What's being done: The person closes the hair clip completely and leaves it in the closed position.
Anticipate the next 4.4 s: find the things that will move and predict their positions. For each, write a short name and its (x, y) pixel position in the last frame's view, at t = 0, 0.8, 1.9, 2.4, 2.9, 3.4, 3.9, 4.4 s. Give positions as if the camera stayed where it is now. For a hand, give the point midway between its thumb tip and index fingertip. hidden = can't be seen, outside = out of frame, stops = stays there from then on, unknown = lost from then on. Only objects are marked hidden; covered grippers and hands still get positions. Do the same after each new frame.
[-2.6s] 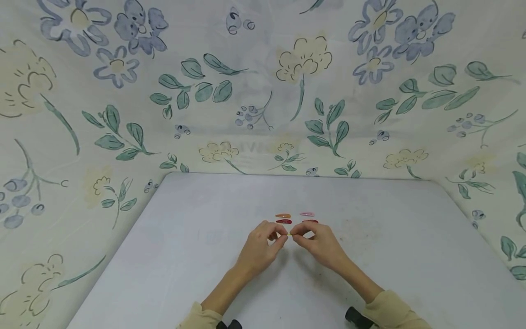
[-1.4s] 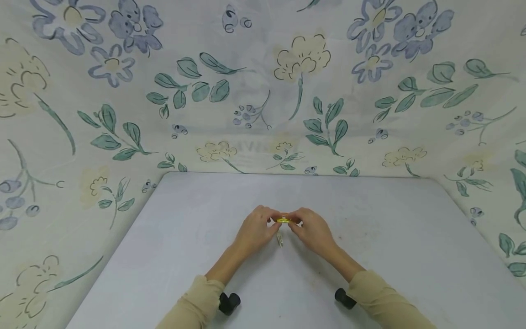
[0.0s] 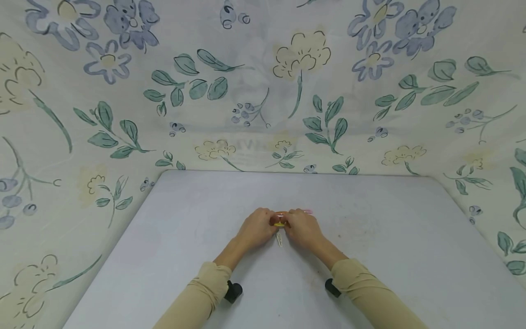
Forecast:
left hand: (264, 224) (264, 224) (263, 232) (265, 236) (264, 237) (263, 237) (263, 235) (264, 229)
right hand: (272, 224) (271, 226) (273, 231) (269, 239) (271, 239) (272, 239) (271, 235) (273, 233)

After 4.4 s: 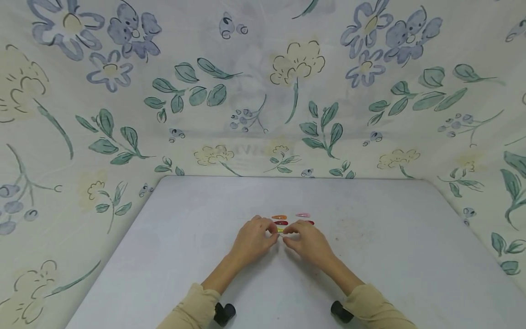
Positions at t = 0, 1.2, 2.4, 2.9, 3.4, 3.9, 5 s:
white snap hair clip: (281, 235) (288, 232) (295, 232) (296, 234) (296, 233) (296, 232) (303, 224)
left hand: (262, 232) (270, 231) (277, 230) (278, 234) (280, 232) (280, 229) (288, 223)
right hand: (271, 236) (279, 232) (285, 232) (287, 233) (287, 232) (287, 233) (296, 224)

